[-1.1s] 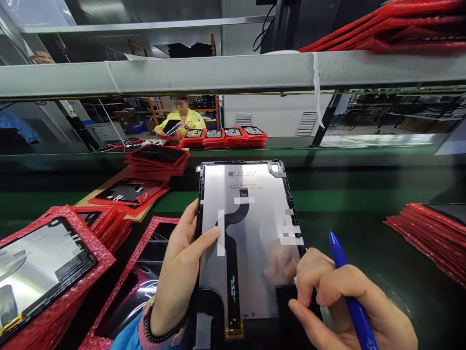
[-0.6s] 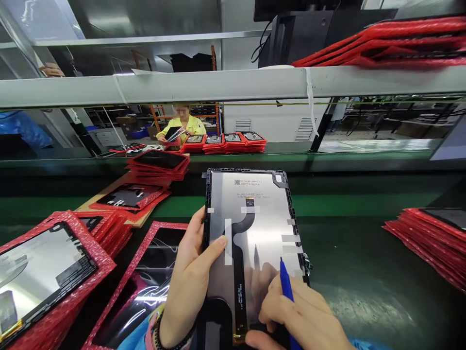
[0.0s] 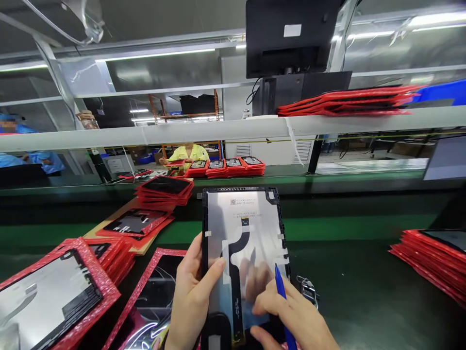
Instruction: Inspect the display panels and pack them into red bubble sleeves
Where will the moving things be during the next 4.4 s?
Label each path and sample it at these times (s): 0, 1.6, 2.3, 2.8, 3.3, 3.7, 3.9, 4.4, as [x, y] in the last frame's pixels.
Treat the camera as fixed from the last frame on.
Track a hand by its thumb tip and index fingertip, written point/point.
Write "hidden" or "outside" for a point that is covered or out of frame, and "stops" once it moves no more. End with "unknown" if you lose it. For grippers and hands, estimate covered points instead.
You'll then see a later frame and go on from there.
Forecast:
display panel with black glass and silver back: [244, 267] [285, 262] [225, 253] [220, 271] [224, 272] [238, 282] [237, 281] [234, 279]
blue pen: [283, 303] hidden [295, 341] [363, 347] [351, 329] [329, 338] [318, 334] [314, 315]
left hand: [226, 253]/[215, 232] [217, 240]/[214, 245] [167, 239]/[169, 237] [164, 238]/[165, 235] [176, 241]/[172, 246] [182, 248]/[189, 258] [186, 249]/[190, 259] [181, 256]/[187, 248]

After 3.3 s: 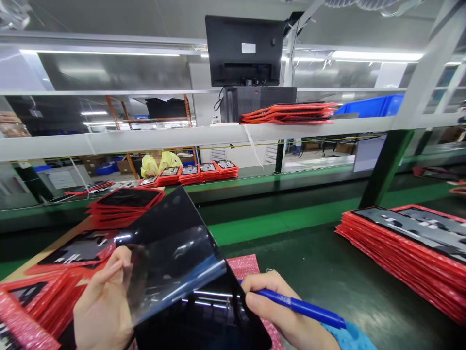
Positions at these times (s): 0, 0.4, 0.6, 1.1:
display panel with black glass and silver back: [186, 282] [200, 289] stops
blue pen: [295, 305] [277, 319] [272, 318] [266, 302]
left hand: [130, 260]/[125, 268] [136, 267]/[146, 277] [139, 267]/[146, 277] [137, 277]/[147, 266]
right hand: [247, 296]/[240, 296] [232, 325]/[222, 280] [226, 331]/[222, 270] [217, 325]/[249, 286]

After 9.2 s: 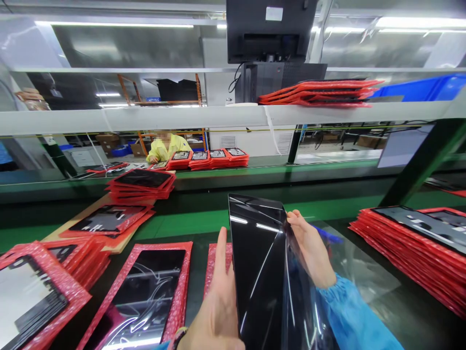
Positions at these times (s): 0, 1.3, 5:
display panel with black glass and silver back: [266, 282] [267, 283] [98, 343]
blue pen: [325, 234] hidden [92, 274]
left hand: [245, 312]/[223, 228] [218, 281]/[234, 231] outside

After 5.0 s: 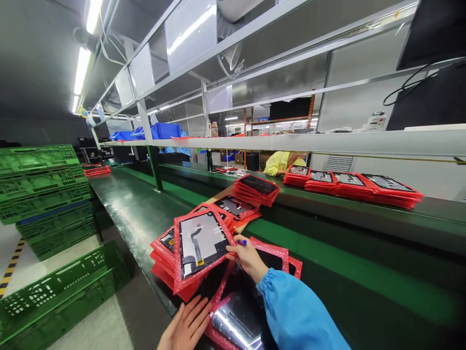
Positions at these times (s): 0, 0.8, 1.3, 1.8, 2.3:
blue pen: [242, 243] outside hidden hidden hidden
display panel with black glass and silver back: [202, 241] [432, 335] outside [458, 323] [458, 322]
red bubble sleeve: [204, 246] outside outside outside outside
left hand: [193, 302]/[202, 294] [312, 305]/[285, 268] [421, 330]/[363, 274] [407, 314]/[370, 283] [416, 335]/[359, 297]
right hand: [229, 237]/[228, 239] outside unknown

